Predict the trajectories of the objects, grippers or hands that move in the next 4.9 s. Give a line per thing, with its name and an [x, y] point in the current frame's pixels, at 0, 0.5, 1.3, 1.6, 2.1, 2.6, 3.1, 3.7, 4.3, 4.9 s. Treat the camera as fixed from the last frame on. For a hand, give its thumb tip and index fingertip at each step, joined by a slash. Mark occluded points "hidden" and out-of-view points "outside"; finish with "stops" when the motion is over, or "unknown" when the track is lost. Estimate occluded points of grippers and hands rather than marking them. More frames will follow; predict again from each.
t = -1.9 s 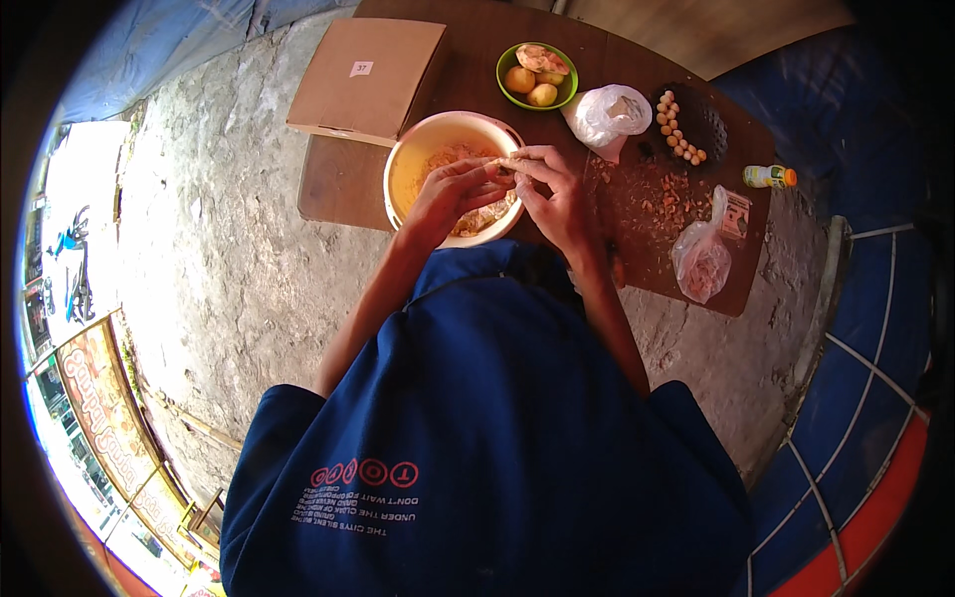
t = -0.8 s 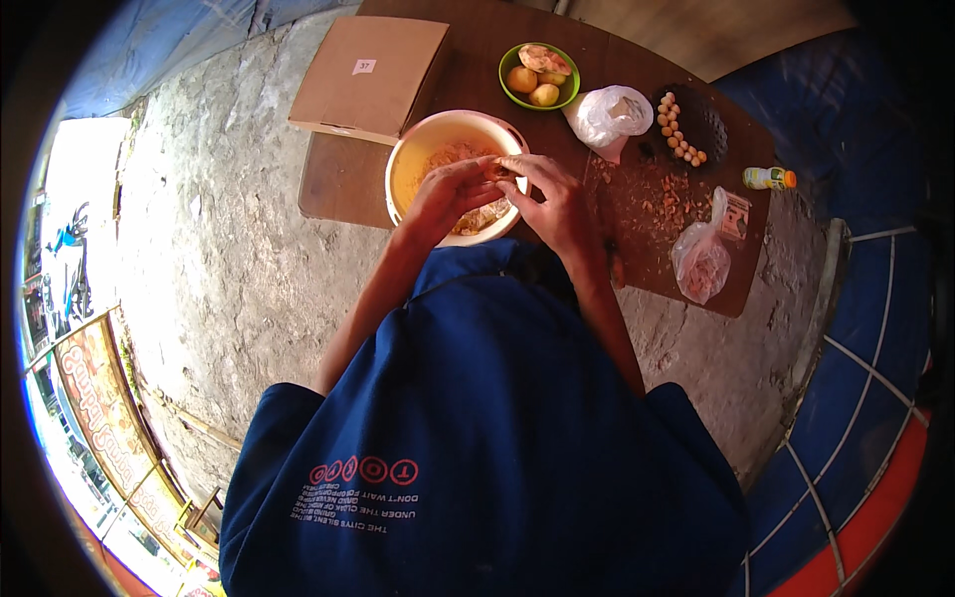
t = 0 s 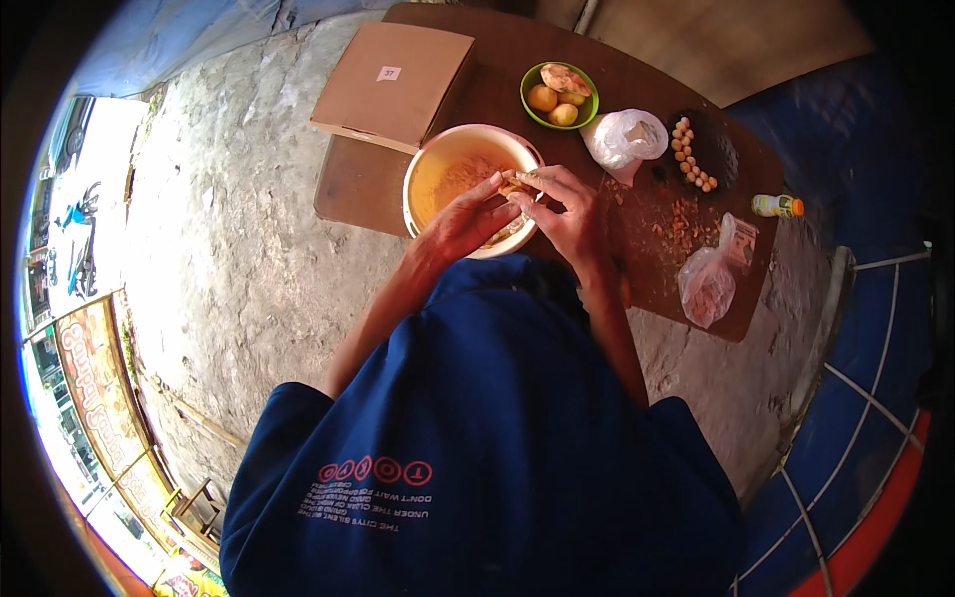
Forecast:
small yellow-orange dough ball: [510, 188] [510, 185] [513, 171] [445, 193] [457, 182] hidden hidden hidden hidden hidden
left hand: [491, 175]/[513, 172] [492, 173]/[514, 165] [489, 161]/[507, 155] [443, 152]/[441, 174] [445, 137]/[482, 125] [476, 130]/[522, 134] [502, 156]/[541, 142] [494, 149]/[554, 149] [463, 151]/[528, 139] unknown
right hand: [515, 199]/[520, 175] [511, 196]/[515, 175] [513, 187]/[519, 165] [532, 192]/[537, 176] [524, 166]/[532, 143] [486, 202]/[483, 160] [488, 156]/[501, 94] [443, 194]/[441, 124] [430, 205]/[432, 131] [443, 200]/[462, 121]

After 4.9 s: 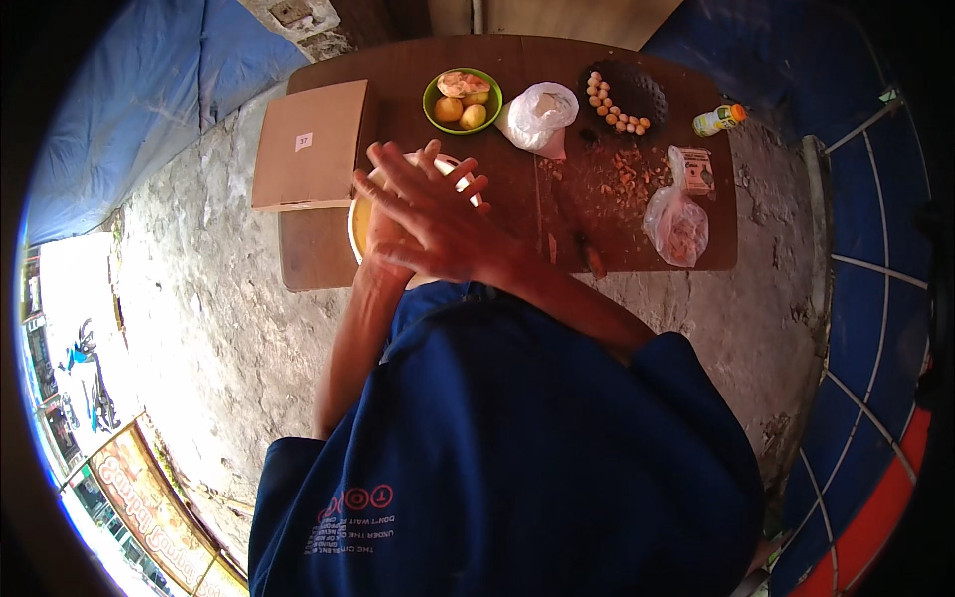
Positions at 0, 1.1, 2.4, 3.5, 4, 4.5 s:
right hand: [367, 243]/[359, 167] [512, 118]/[475, 83] [380, 213]/[376, 148] [377, 247]/[362, 172] [381, 239]/[378, 166] [374, 221]/[356, 151]

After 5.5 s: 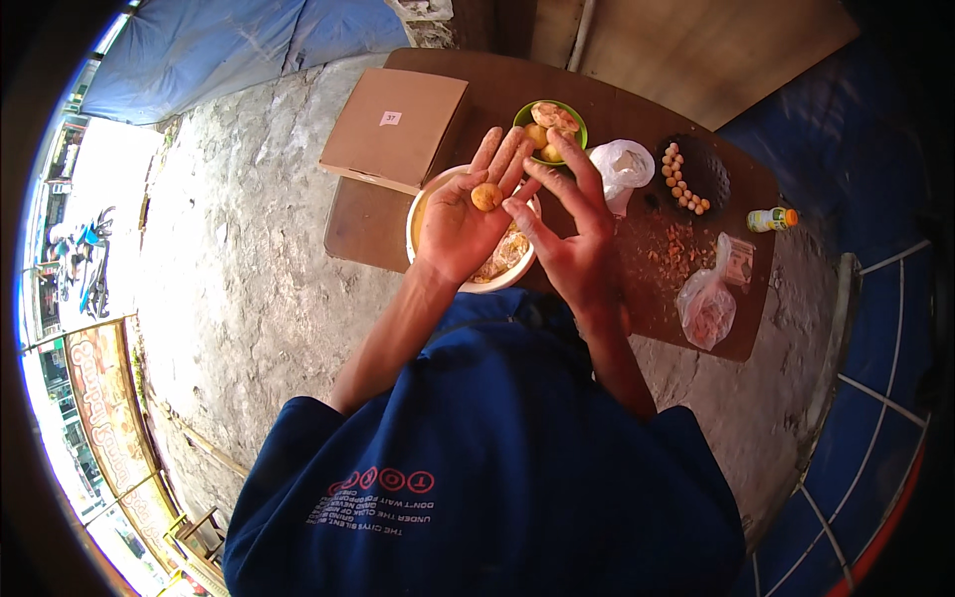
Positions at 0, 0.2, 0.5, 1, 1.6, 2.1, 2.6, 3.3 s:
left hand: [477, 178]/[500, 129] [473, 168]/[501, 121] [479, 160]/[502, 124] [485, 161]/[510, 125] [464, 151]/[454, 194] [494, 182]/[560, 184] unknown
right hand: [516, 206]/[529, 163] [498, 216]/[501, 184] [504, 208]/[507, 180] [498, 209]/[502, 184] [538, 197]/[579, 141] [424, 246]/[434, 153] [422, 266]/[423, 180] [419, 292]/[414, 204]

